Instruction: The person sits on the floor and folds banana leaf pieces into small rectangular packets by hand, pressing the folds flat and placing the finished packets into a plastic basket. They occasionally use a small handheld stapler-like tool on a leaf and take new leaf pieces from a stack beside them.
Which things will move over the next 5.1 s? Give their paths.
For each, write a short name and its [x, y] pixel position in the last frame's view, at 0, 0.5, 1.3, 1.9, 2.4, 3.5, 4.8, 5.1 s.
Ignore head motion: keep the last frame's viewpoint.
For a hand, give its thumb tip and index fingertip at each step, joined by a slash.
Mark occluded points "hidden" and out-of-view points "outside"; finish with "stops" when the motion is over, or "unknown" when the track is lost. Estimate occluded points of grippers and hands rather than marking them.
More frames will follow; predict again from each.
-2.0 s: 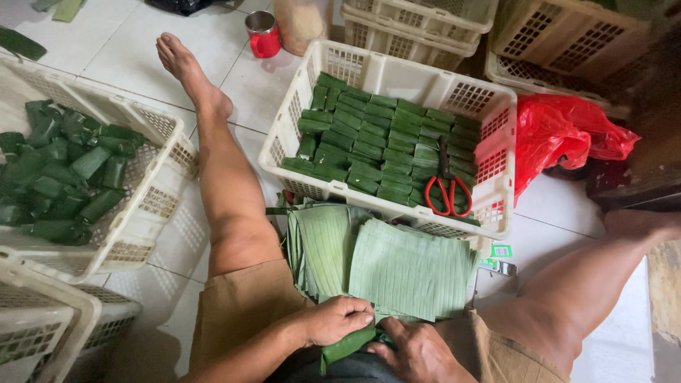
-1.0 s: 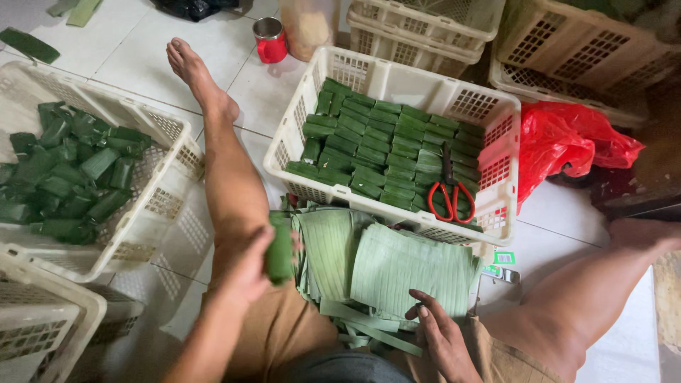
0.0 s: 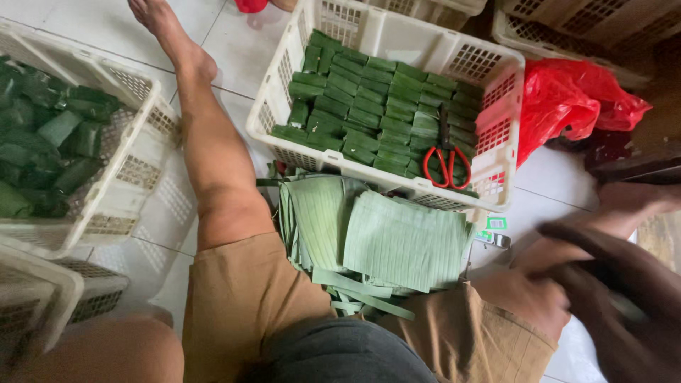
small teal stapler: [414, 231] [420, 207] [423, 203] [423, 200] [421, 200] [414, 203] [402, 194] [403, 201]
light green banana leaf piece: [318, 220] [318, 220] [318, 220] [318, 220] [318, 220] [318, 220] [304, 226] [306, 230]
left hand: outside [141, 2]/outside outside outside outside outside [282, 209]/[278, 205] [287, 211]/[283, 193]
right hand: [543, 192]/[556, 160] [419, 201]/[421, 179] [419, 196]/[422, 176] [417, 193]/[420, 174] [418, 196]/[420, 178] [413, 195]/[415, 177] [395, 186]/[404, 187] [385, 193]/[395, 183]

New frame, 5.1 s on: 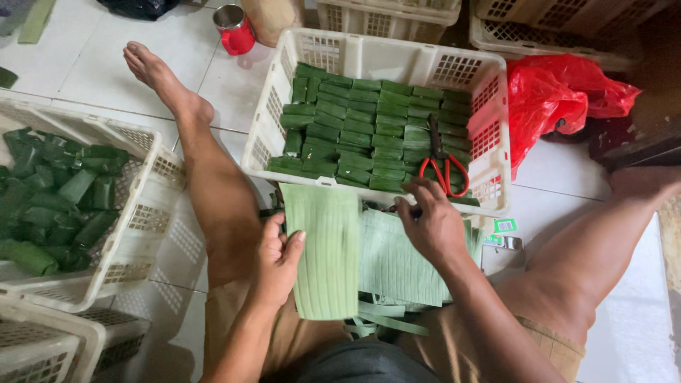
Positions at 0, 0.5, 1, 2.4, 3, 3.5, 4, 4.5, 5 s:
small teal stapler: [415, 211] [382, 247] [398, 240] hidden [410, 211] [421, 261] [426, 279] [414, 298] [404, 315]
light green banana leaf piece: [323, 251] [335, 240] [329, 244] [349, 271] [357, 270] [373, 278] [388, 261] [382, 277] [374, 305]
small folded leaf packet: hidden hidden hidden [365, 177] [380, 219] [379, 261] hidden hidden hidden
left hand: [302, 236]/[297, 218] [305, 224]/[313, 223] [302, 221]/[298, 206] [343, 257]/[350, 250] [349, 249]/[357, 242] [370, 249]/[377, 241] [372, 259]/[392, 262] [368, 272]/[381, 263] [381, 314]/[375, 306]
right hand: [396, 205]/[405, 194] [375, 242]/[379, 241] [384, 238]/[395, 232] [373, 178]/[368, 168] [396, 229]/[388, 206] [397, 259]/[396, 240] [400, 273]/[408, 263] [394, 304]/[395, 276] [387, 319]/[386, 290]

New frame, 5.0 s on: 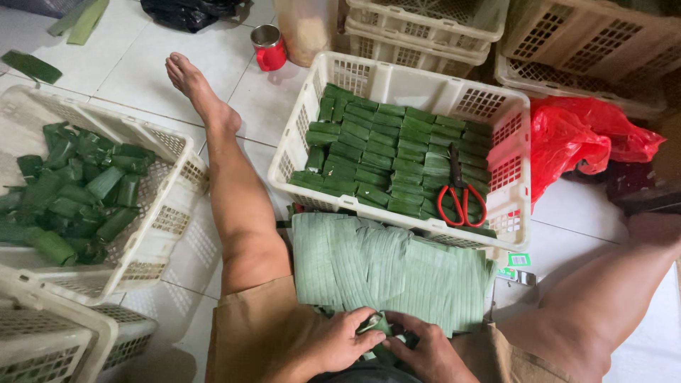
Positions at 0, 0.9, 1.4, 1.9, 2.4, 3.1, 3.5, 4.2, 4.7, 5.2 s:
small teal stapler: [404, 338] [450, 317] [448, 315] [430, 295] [437, 297] [419, 297] [426, 303] [428, 307] stops
light green banana leaf piece: [375, 326] [436, 279] [428, 283] hidden hidden hidden hidden hidden hidden hidden
banana leaf wrapper sheet: hidden [409, 286] [406, 285] [399, 296] [387, 291] [390, 284] [389, 294] [394, 310] [394, 321] [397, 319]
left hand: [381, 335]/[376, 326] [356, 277]/[359, 254] [387, 267]/[379, 268] [397, 282]/[393, 262] [398, 283]/[399, 273] [394, 280]/[398, 255] [389, 288]/[390, 270] [388, 279]/[394, 280] [397, 293]/[401, 289] [392, 287]/[396, 290]
right hand: [387, 341]/[388, 311] [446, 282]/[447, 276] [438, 284]/[439, 276] [408, 293]/[406, 279] [420, 290]/[417, 280] [396, 295]/[407, 266] [411, 295]/[413, 278] [405, 282]/[405, 290] [409, 302]/[411, 290] [412, 303]/[412, 296]

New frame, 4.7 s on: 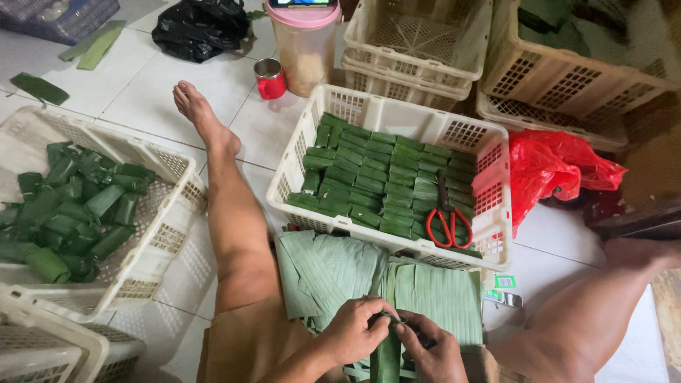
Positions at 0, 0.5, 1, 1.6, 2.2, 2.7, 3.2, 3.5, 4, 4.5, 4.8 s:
small teal stapler: [421, 337] [425, 337] [410, 343] [392, 350] [397, 363] [401, 349] [394, 293] [383, 299] [393, 357] [351, 323] [352, 327]
banana leaf wrapper sheet: [386, 349] [389, 347] [386, 358] [359, 356] [358, 375] [349, 369] [344, 293] [341, 288] stops
left hand: [389, 319]/[393, 315] [384, 313]/[388, 316] [394, 318]/[386, 322] [370, 310]/[377, 324] [383, 340]/[379, 339] [367, 324]/[370, 338] [321, 270]/[336, 284] [309, 288]/[305, 274] [373, 359]/[374, 348] [351, 307]/[360, 309] [350, 315]/[361, 316]
right hand: [401, 330]/[403, 317] [404, 331]/[404, 323] [399, 326]/[400, 318] [399, 350]/[394, 330] [384, 377]/[390, 337] [392, 355]/[390, 324] [379, 295]/[387, 272] [371, 304]/[378, 273] [416, 350]/[407, 337] [495, 324]/[489, 314] [510, 307]/[509, 305]

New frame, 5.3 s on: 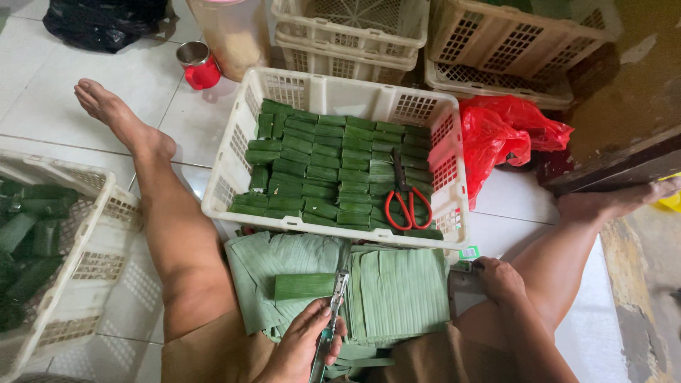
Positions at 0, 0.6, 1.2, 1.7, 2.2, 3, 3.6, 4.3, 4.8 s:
small teal stapler: [330, 322] [331, 320] [327, 317] [356, 302] [360, 296] [339, 345] [331, 339] [332, 316] [371, 309]
strip of staples: hidden hidden hidden [410, 291] [397, 299] [364, 321] hidden hidden hidden
left hand: [327, 310]/[340, 307] [327, 309]/[338, 307] [331, 310]/[339, 309] [358, 296]/[345, 331] [361, 297]/[361, 311] [352, 330]/[376, 308] [341, 303]/[355, 296] [339, 292]/[346, 283] [371, 332]/[369, 313]
right hand: [476, 269]/[475, 263] [480, 264]/[479, 262] [486, 262]/[486, 258] [418, 298]/[421, 290] [404, 305]/[405, 295] [377, 321]/[370, 311] [373, 324]/[354, 296] [342, 359]/[335, 345] [377, 295]/[363, 293]

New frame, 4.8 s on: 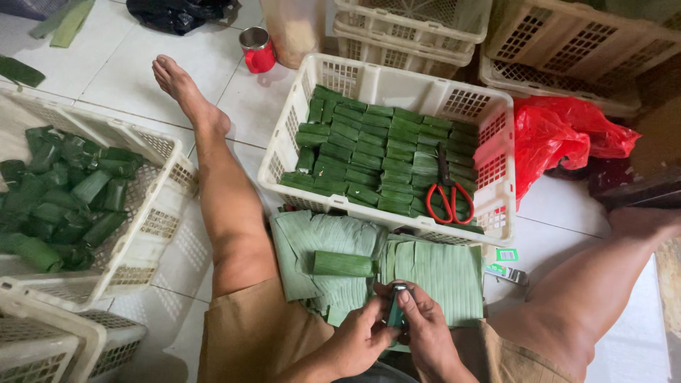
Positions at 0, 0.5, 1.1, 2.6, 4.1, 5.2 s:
small teal stapler: [397, 306] [473, 336] hidden hidden [379, 267] [432, 328]
banana leaf wrapper sheet: [344, 264] [344, 264] [344, 264] [344, 264] [342, 264] [395, 327]
left hand: [395, 329]/[394, 310] [301, 261]/[298, 226] [151, 48]/[142, 50] [148, 44]/[139, 46] [341, 291]/[346, 275] [392, 305]/[382, 310]
right hand: [404, 293]/[389, 289] [444, 314]/[457, 270] [592, 176]/[621, 154] [553, 201]/[573, 187] [365, 275]/[370, 252] [411, 305]/[412, 298]

